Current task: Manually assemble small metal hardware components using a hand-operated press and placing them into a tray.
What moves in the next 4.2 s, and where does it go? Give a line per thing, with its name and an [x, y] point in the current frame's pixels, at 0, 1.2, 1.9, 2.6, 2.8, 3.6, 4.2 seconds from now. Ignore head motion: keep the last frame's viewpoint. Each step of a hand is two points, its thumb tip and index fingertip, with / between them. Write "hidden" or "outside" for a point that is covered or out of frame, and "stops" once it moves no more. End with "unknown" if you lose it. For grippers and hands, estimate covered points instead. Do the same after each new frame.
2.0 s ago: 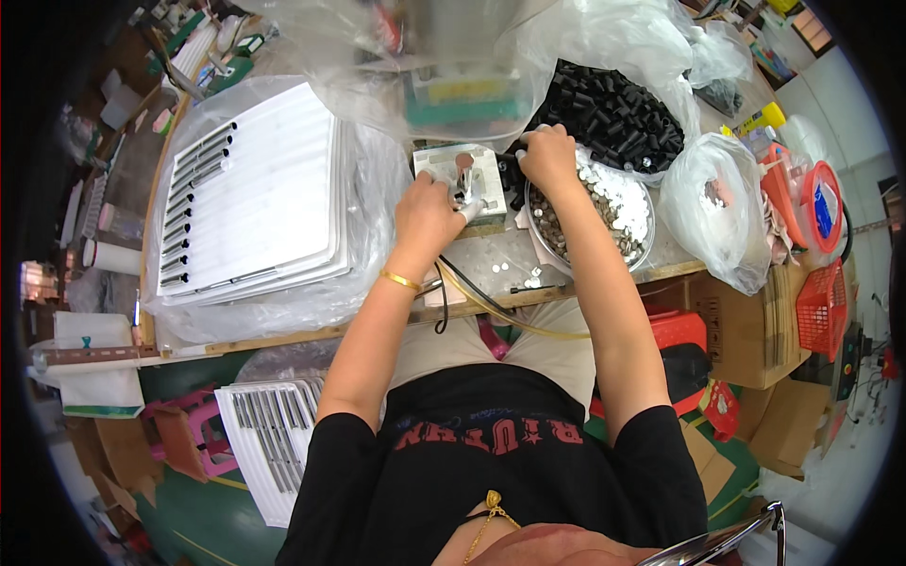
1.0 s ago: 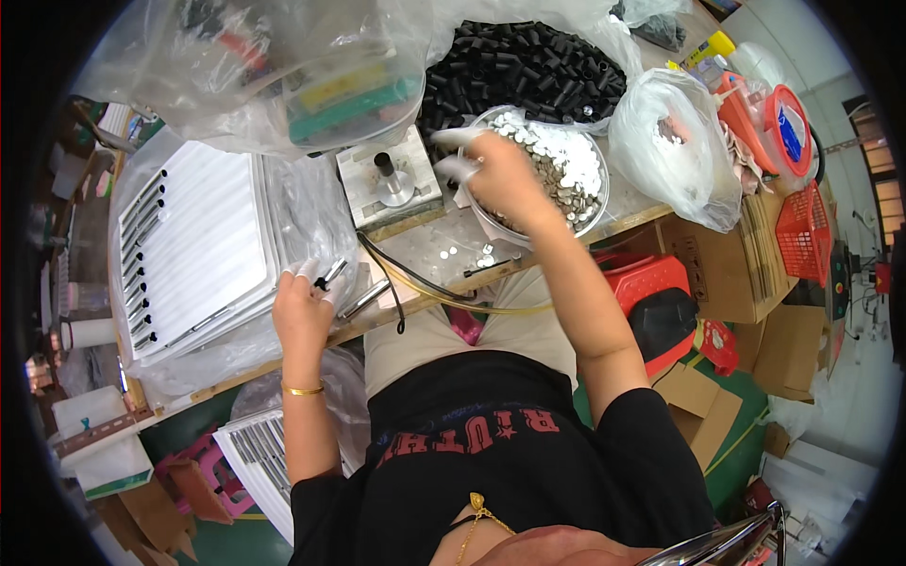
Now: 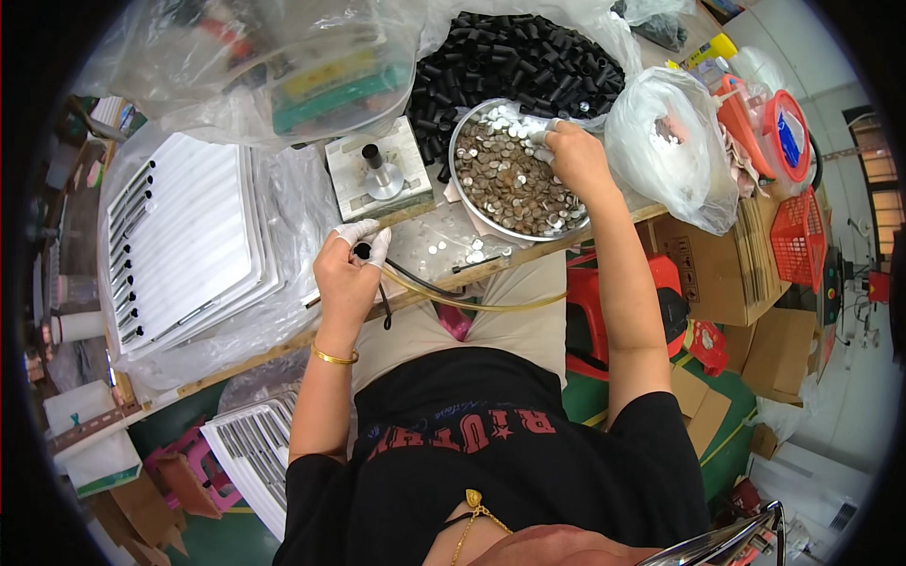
chrome metal tube: [362, 252] [362, 228] [396, 185] [363, 256] [359, 251] [418, 219] [430, 127]
left hand: [382, 235]/[374, 223] [397, 213]/[389, 196] [439, 184]/[429, 169] [330, 222]/[362, 210] [319, 217]/[357, 206] [328, 203]/[398, 190] [407, 204]/[378, 178]
right hand: [554, 150]/[543, 144] [504, 150]/[500, 145] [517, 167]/[517, 161] [396, 155]/[382, 144] [382, 147]/[375, 131] [438, 186]/[420, 164] [408, 150]/[400, 126]

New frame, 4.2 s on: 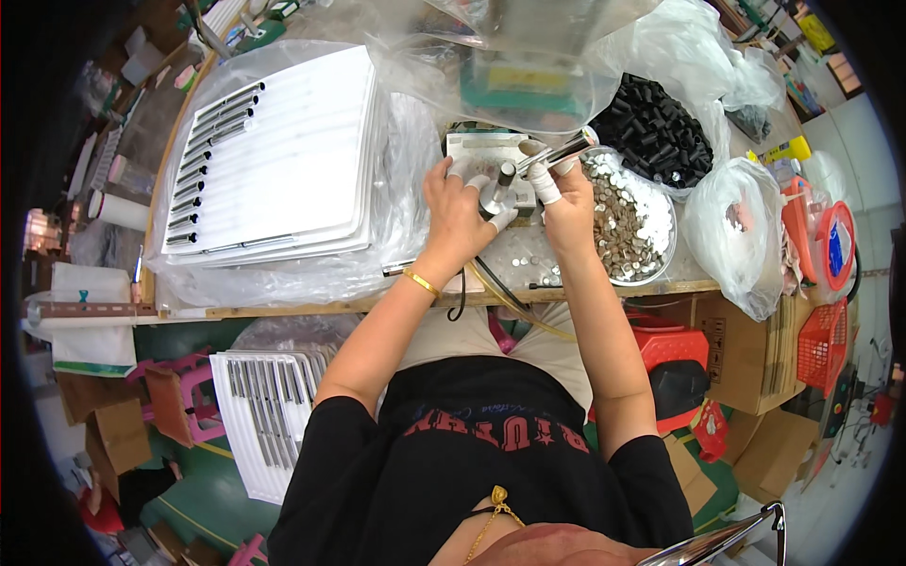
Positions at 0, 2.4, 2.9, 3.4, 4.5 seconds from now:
black plastic sleeve: hidden [524, 154] [505, 164] stops
chrome metal tube: [558, 153] [457, 164] hidden hidden hidden
left hand: [505, 213]/[487, 181] [472, 165]/[455, 149] [389, 201]/[378, 185] [332, 210]/[325, 203] [194, 237]/[184, 264]
right hand: [534, 166]/[531, 143] [518, 168]/[519, 146] [546, 245]/[541, 235] [532, 211]/[533, 201] [611, 179]/[610, 171]

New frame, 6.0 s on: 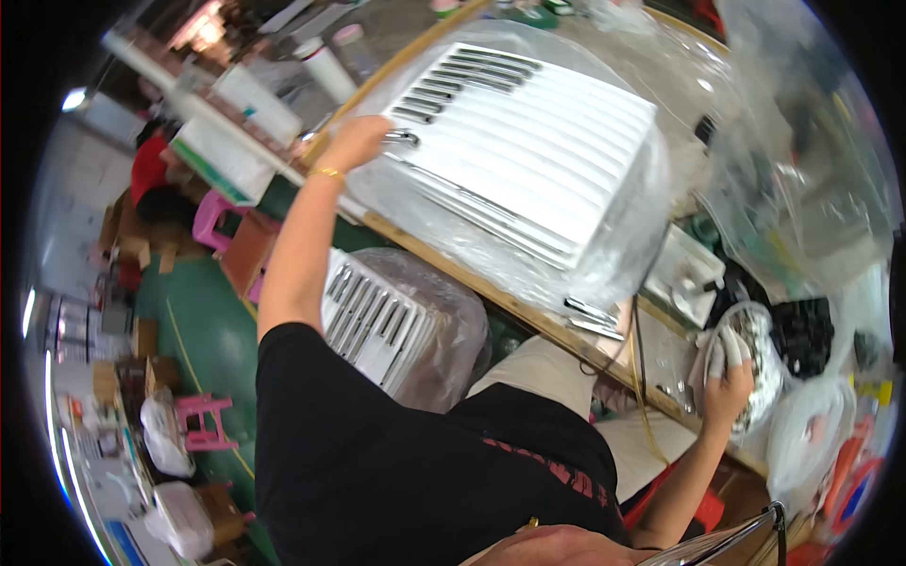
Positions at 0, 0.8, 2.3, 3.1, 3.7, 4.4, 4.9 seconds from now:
chrome metal tube: hidden [663, 333] [717, 267] [706, 275] [698, 268] [691, 261] [676, 255]
left hand: [368, 140]/[379, 133] [662, 327]/[650, 328] [662, 298]/[652, 276] [656, 298]/[649, 278] [653, 306]/[652, 284] [678, 297]/[684, 263] [588, 315]/[593, 297]
right hand: [720, 343]/[724, 326] [676, 323]/[680, 297] [696, 274]/[706, 260] [689, 286]/[702, 275] [685, 263]/[699, 259] [679, 284]/[704, 264] [685, 277]/[702, 268]

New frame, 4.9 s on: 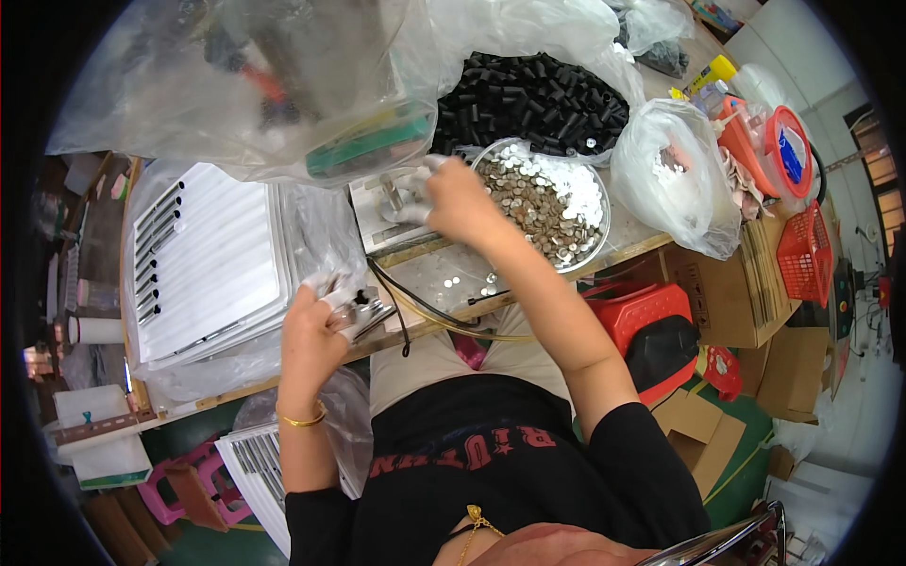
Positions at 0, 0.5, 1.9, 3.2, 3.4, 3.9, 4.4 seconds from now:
black plastic sleeve: hidden [534, 144] [388, 178] stops
chrome metal tube: hidden hidden [403, 290] [395, 271] [388, 258] [410, 261] [486, 177]
left hand: [358, 320]/[344, 306] [351, 297]/[335, 284] [407, 282]/[403, 270] [393, 267]/[398, 267] [384, 250]/[387, 249] [410, 252]/[407, 246] [416, 220]/[384, 210]
right hand: [417, 200]/[426, 176] [523, 152]/[524, 135] [561, 189]/[548, 179] [410, 178]/[413, 170] [415, 209]/[418, 194] [438, 245]/[424, 218] [461, 206]/[465, 181]

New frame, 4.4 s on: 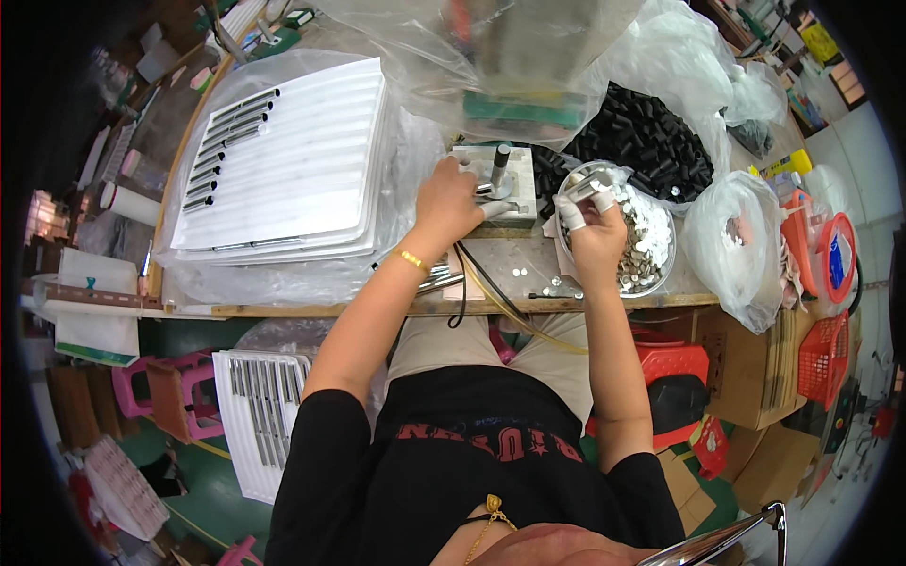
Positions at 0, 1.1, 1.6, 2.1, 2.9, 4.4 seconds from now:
chrome metal tube: [585, 187] [518, 176] [503, 170] hidden hidden hidden
bunch of assembled chrome tubes: [439, 277] [439, 277] [439, 277] [439, 277] [452, 260] [432, 216]
left hand: [503, 204]/[474, 185] [510, 225]/[494, 203] [480, 204]/[468, 180] [533, 203]/[533, 174] [423, 269]/[426, 261] [436, 255]/[434, 222]
right hand: [554, 205]/[566, 183] [507, 200]/[512, 175] [512, 188]/[522, 155] [532, 172]/[534, 147] [467, 264]/[455, 249] [464, 236]/[461, 228]

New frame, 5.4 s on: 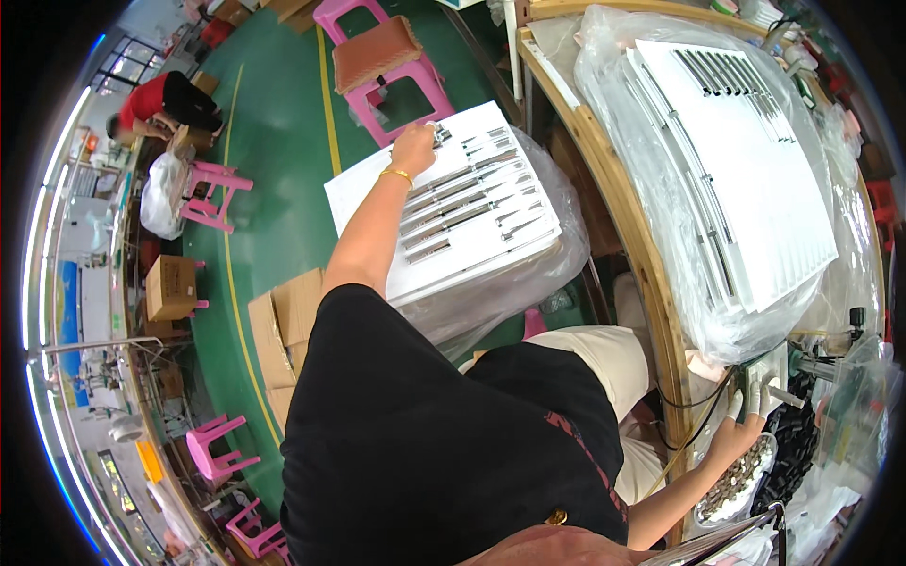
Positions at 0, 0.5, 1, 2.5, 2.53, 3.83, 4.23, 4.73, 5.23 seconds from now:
bunch of assembled chrome tubes: [440, 137] [440, 150] [490, 115] [473, 133] [473, 133] hidden hidden hidden hidden
bunch of open-ended chrome tubes: hidden hidden hidden hidden hidden [719, 88] [718, 95] [829, 240] [768, 418]
left hand: [428, 148]/[431, 136] [437, 166]/[436, 155] [486, 121]/[486, 113] [428, 99]/[445, 114] [418, 101]/[437, 115] [643, 39]/[662, 48] [644, 41]/[655, 46] [735, 135]/[735, 115] [737, 401]/[753, 388]
right hand: [742, 397]/[756, 383] [737, 395]/[751, 381] [729, 413]/[746, 400] [724, 429]/[746, 418] [721, 422]/[742, 412] [787, 422]/[788, 430] [783, 422]/[789, 424] [778, 429]/[786, 428] [790, 400]/[798, 398]

